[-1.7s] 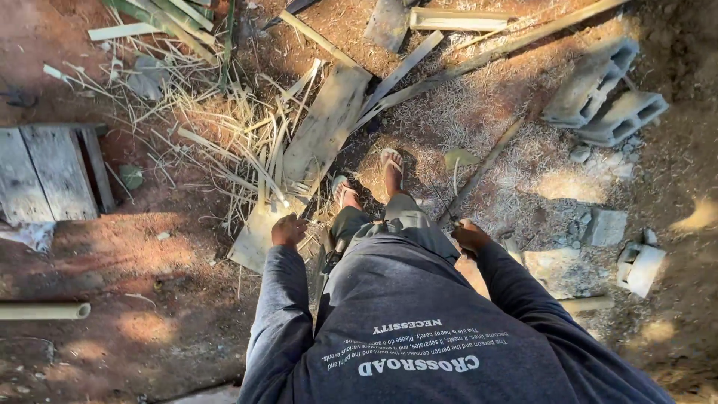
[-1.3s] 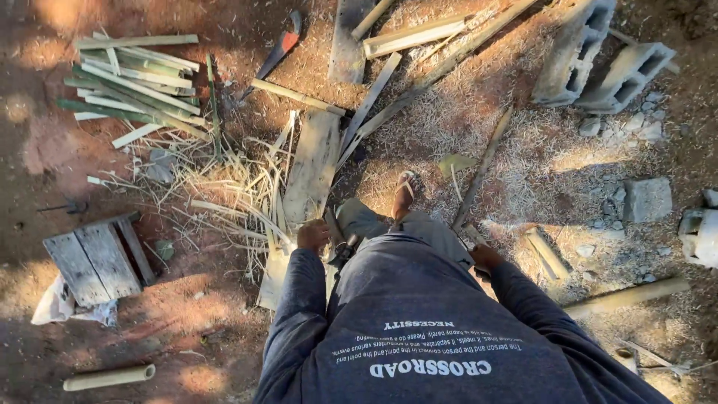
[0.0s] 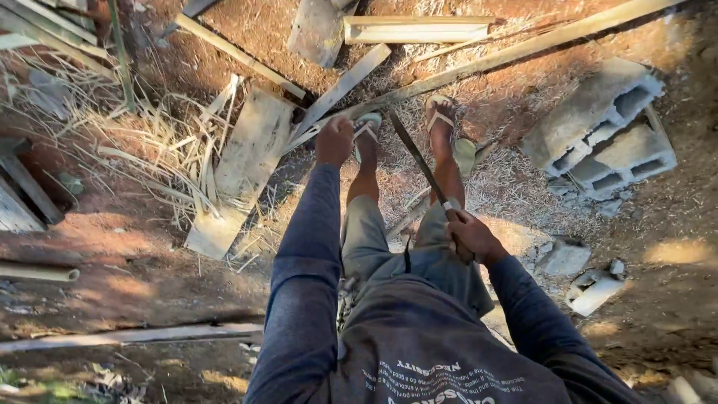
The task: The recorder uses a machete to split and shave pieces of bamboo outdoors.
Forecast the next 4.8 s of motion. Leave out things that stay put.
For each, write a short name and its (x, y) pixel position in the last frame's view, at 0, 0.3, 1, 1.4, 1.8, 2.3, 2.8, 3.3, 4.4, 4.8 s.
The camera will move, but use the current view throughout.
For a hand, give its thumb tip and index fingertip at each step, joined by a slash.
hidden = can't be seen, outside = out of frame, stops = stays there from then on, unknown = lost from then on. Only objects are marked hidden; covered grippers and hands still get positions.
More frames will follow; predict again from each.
long machete with wooden handle: (426, 174) (421, 173) (407, 175) (442, 98) (480, 64) (243, 223) (222, 266) (228, 241) (254, 242) (266, 220)
split bamboo slat: hidden hidden hidden (461, 49) (475, 207) (305, 308) (190, 353) (204, 276) (189, 271) (196, 266)
left hand: (349, 123)/(344, 120) (351, 62)/(339, 53) unknown
right hand: (449, 227)/(444, 219) (450, 229)/(450, 221) (434, 229)/(430, 222) (472, 173)/(455, 170) (482, 181)/(474, 186) (317, 264)/(313, 232) (281, 309)/(281, 272) (261, 265)/(258, 244) (270, 249)/(277, 241) (284, 234)/(291, 229)

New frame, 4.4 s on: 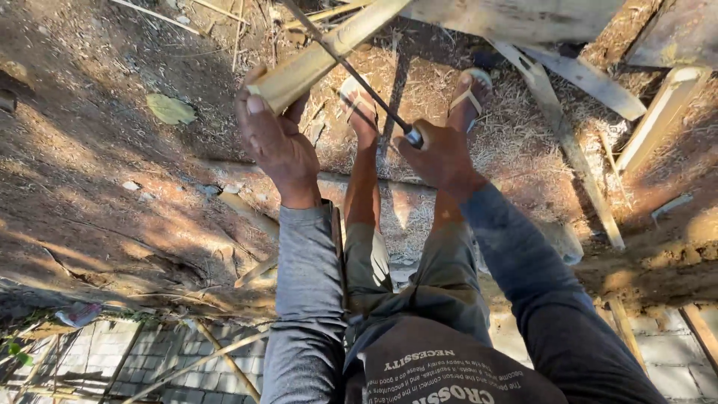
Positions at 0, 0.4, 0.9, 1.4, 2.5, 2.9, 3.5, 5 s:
long machete with wooden handle: (357, 76) (395, 63) (401, 66) (408, 50) (348, 29) (403, 27) (409, 28) (439, 40)
split bamboo slat: (331, 47) (346, 50) (352, 60) (376, 30) (286, 5) (270, 22) (262, 14) (286, 31)
left hand: (243, 104)/(260, 66) (290, 106)/(301, 84) (288, 110)/(309, 78) (325, 65)/(346, 38) (230, 45)/(237, 7) (237, 61)/(229, 33) (185, 68)/(208, 14) (215, 87)/(247, 37)
right hand: (395, 139)/(412, 137) (411, 128)/(423, 132) (417, 117)/(426, 119) (415, 100)/(429, 100) (379, 96)/(397, 98) (404, 67)/(409, 69) (415, 72)/(417, 70) (438, 78)/(452, 76)

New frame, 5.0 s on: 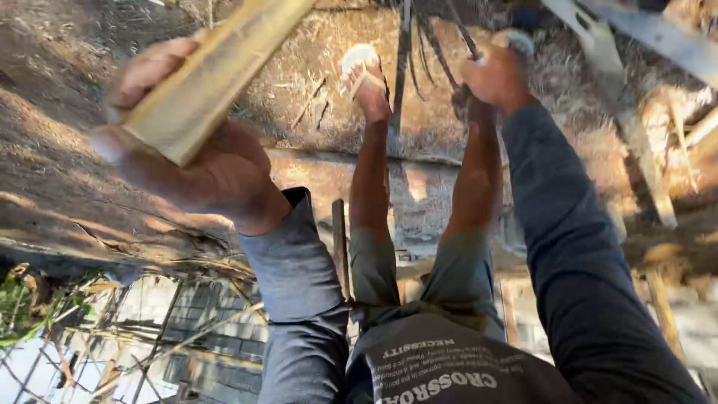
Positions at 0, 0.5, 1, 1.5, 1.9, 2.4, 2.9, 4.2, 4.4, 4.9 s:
long machete with wooden handle: (460, 25) (373, 60) (426, 53) (452, 57) (462, 63) (470, 56) (497, 50) (448, 48) (292, 86) (263, 99)
split bamboo slat: (224, 70) (245, 72) (266, 47) (287, 47) (276, 73) (297, 73) (254, 67) (275, 80) (282, 77) (276, 87)
left hand: (117, 167)/(167, 83) (117, 166)/(169, 94) (136, 160)/(181, 92) (165, 171)/(207, 100) (168, 175)/(214, 104) (180, 180)/(218, 106) (161, 89)/(112, 50) (163, 132)/(177, 116) (153, 132)/(188, 117) (187, 151)/(161, 124)
right hand: (458, 73)/(475, 68) (448, 116)/(456, 111) (451, 140)/(465, 126) (462, 141)/(473, 131) (476, 150)/(482, 143) (492, 144)/(498, 142) (499, 146)/(516, 143) (449, 113)/(465, 116) (399, 151)/(422, 148) (387, 149)/(412, 152)

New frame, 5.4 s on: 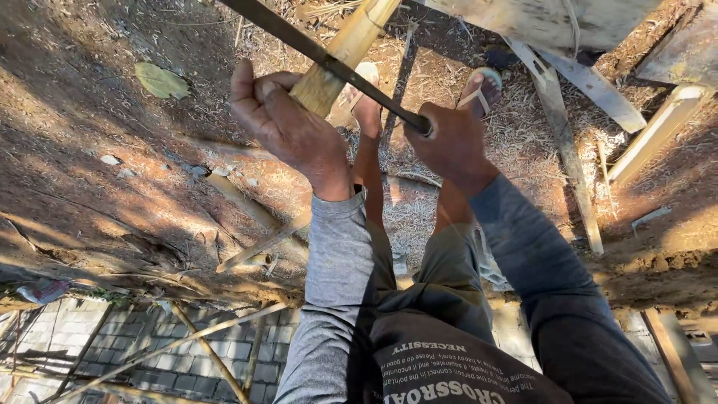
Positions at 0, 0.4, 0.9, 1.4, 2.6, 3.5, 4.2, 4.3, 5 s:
long machete with wooden handle: (325, 61) (278, 83) (376, 61) (413, 38) (385, 55) (454, 44) (441, 61) (435, 71) (490, 69)
split bamboo slat: (350, 47) (345, 49) (347, 63) (339, 42) (363, 31) (365, 17) (358, 8) (386, 1) (384, 74)
left hand: (269, 97)/(264, 71) (265, 91)/(260, 76) (287, 73)/(285, 77) (269, 85)/(255, 54) (269, 62)/(261, 24) (266, 61)/(253, 22) (260, 41)/outside (260, 32)/outside (352, 134)/(344, 101)
right hand: (406, 131)/(424, 133) (407, 130)/(420, 130) (419, 94)/(433, 100) (427, 81)/(439, 85) (430, 96)/(439, 100) (454, 81)/(460, 73) (437, 126)/(437, 119) (439, 116)/(442, 108) (491, 145)/(496, 151)

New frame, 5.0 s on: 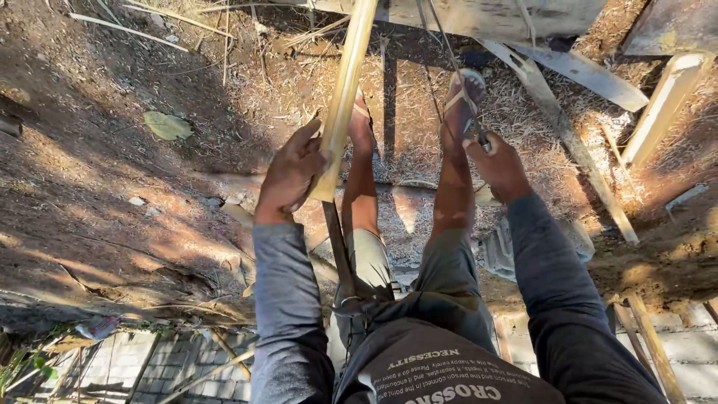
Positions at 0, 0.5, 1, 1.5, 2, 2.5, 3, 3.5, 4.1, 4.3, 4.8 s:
long machete with wooden handle: (454, 67) (472, 92) (437, 87) (308, 348) (343, 386) outside (399, 395) outside hidden outside hidden
split bamboo slat: (346, 90) (379, 127) (414, 227) (370, 302) outside outside outside outside outside outside outside
left hand: (322, 149)/(314, 119) (356, 157)/(387, 161) (349, 326)/(370, 288) (336, 348)/(354, 362) outside outside outside outside outside outside outside
right hand: (467, 141)/(476, 145) (478, 176)/(489, 177) (549, 198)/(588, 186) outside/(562, 389) outside outside outside outside outside outside outside

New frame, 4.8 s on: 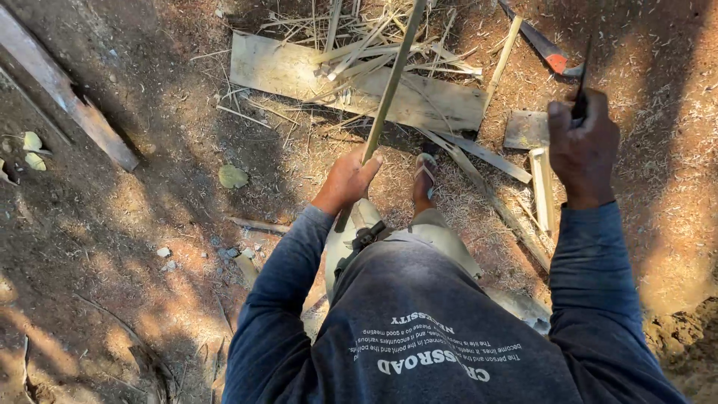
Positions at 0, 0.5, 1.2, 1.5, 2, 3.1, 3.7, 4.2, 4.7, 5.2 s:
long machete with wooden handle: (587, 56) (416, 46) (375, 107) (386, 57) (427, 57) (524, 31) (438, 47) (560, 31) (490, 81) (412, 99)
split bamboo slat: (387, 103) (411, 111) (394, 114) (398, 114) (382, 124) (401, 124) (414, 107) (401, 114) (422, 134) (395, 95)
left hand: (379, 158)/(374, 161) (380, 185)/(373, 191) (379, 183)/(365, 165) (375, 194)/(362, 174) (372, 187)/(371, 161) (369, 198)/(374, 182) (375, 186)/(384, 178) (363, 203)/(368, 194) (374, 148)/(377, 142) (384, 110)/(385, 108)
right hand: (549, 106)/(561, 107) (476, 117)/(511, 120) (453, 141)/(485, 136) (479, 103)/(507, 110) (481, 114)/(504, 125) (519, 72)/(533, 91) (466, 103)/(481, 117) (530, 65)/(525, 88) (460, 120)/(456, 112) (392, 117)/(395, 115)

